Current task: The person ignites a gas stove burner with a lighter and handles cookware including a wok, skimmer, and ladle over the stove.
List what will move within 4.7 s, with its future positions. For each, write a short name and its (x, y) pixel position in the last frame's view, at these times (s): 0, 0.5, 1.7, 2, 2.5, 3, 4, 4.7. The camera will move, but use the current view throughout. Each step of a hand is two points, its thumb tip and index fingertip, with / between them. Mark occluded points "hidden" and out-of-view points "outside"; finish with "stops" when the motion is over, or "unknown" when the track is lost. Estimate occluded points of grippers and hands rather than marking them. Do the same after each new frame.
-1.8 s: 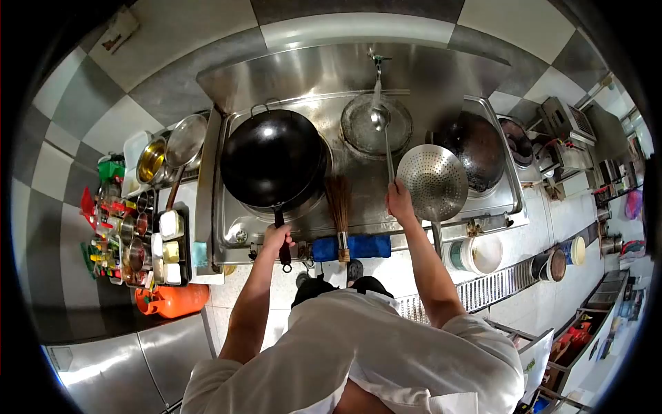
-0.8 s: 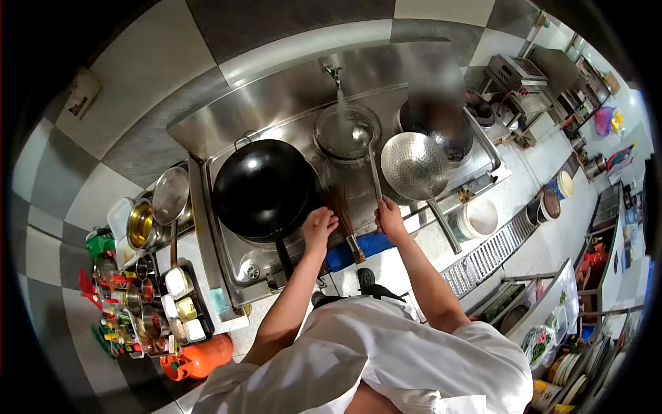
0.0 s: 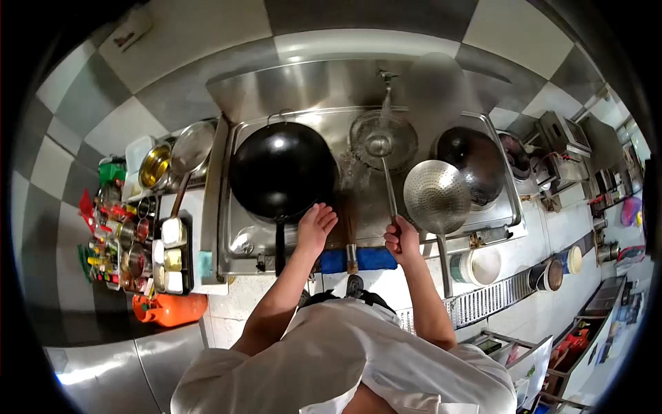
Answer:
long-handled steel ladle: (384, 166) (294, 203) (383, 166) (381, 168) (310, 193) (383, 158) (307, 199) (333, 177)
left hand: (315, 207)/(322, 206) (250, 238)/(257, 236) (309, 246)/(307, 254) (309, 246)/(307, 254) (296, 249)/(296, 257) unknown
right hand: (399, 217)/(397, 224) (325, 251)/(316, 250) (386, 200)/(385, 206) (393, 206)/(387, 207) (340, 248)/(334, 246) (389, 200)/(392, 198) (341, 252)/(333, 254) (348, 244)/(354, 231)

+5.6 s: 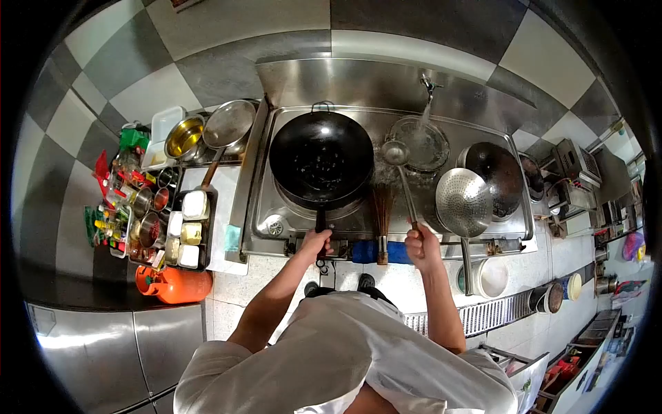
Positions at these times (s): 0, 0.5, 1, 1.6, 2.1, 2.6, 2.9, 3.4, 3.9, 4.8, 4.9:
long-handled steel ladle: (401, 172) (416, 168) (421, 165) (366, 171) (425, 128) (417, 150) (450, 125) (435, 121) (409, 195) (398, 210) (398, 210)
left hand: (331, 232)/(327, 236) (330, 231)/(327, 237) (330, 232)/(327, 236) (331, 231)/(328, 236) (331, 230)/(328, 233) (387, 199)/(385, 196) (430, 162)/(428, 161) (419, 154)/(417, 152) (391, 206)/(390, 204) (413, 285)/(417, 282) (417, 289)/(420, 286)
right hand: (420, 223)/(417, 227) (416, 210)/(419, 204) (432, 207)/(423, 204) (378, 246)/(381, 233) (418, 176)/(417, 175) (422, 203)/(417, 198) (454, 171)/(449, 174) (434, 167)/(439, 160) (413, 255)/(420, 243) (437, 321)/(436, 309) (439, 323)/(437, 311)

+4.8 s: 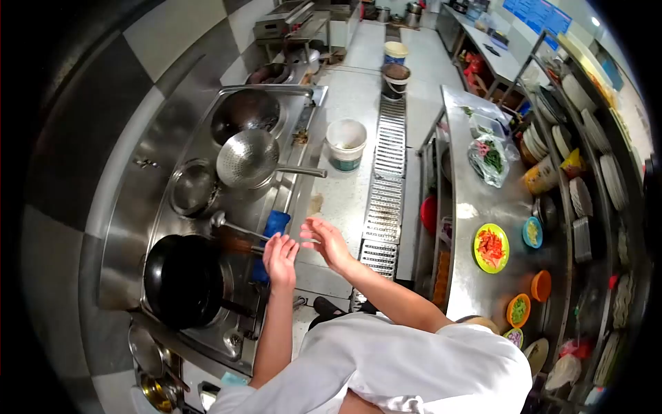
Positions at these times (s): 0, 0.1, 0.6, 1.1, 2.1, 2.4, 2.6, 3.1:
large perforated steel skimmer: (248, 159) (248, 159) (248, 159) (248, 159) (248, 159) (248, 159) (248, 161) (252, 118)
left hand: (276, 240)/(278, 234) (279, 238)/(281, 233) (296, 233)/(296, 227) (457, 228)/(459, 228) (285, 184)/(287, 185) (290, 175)/(296, 177) (291, 168)/(300, 170) (302, 145)/(306, 152)
right hand: (317, 223)/(307, 221) (320, 220)/(310, 219) (345, 207)/(332, 205) (482, 258)/(478, 247) (340, 159)/(334, 160) (313, 163)/(315, 164) (300, 174)/(307, 186) (309, 155)/(306, 163)

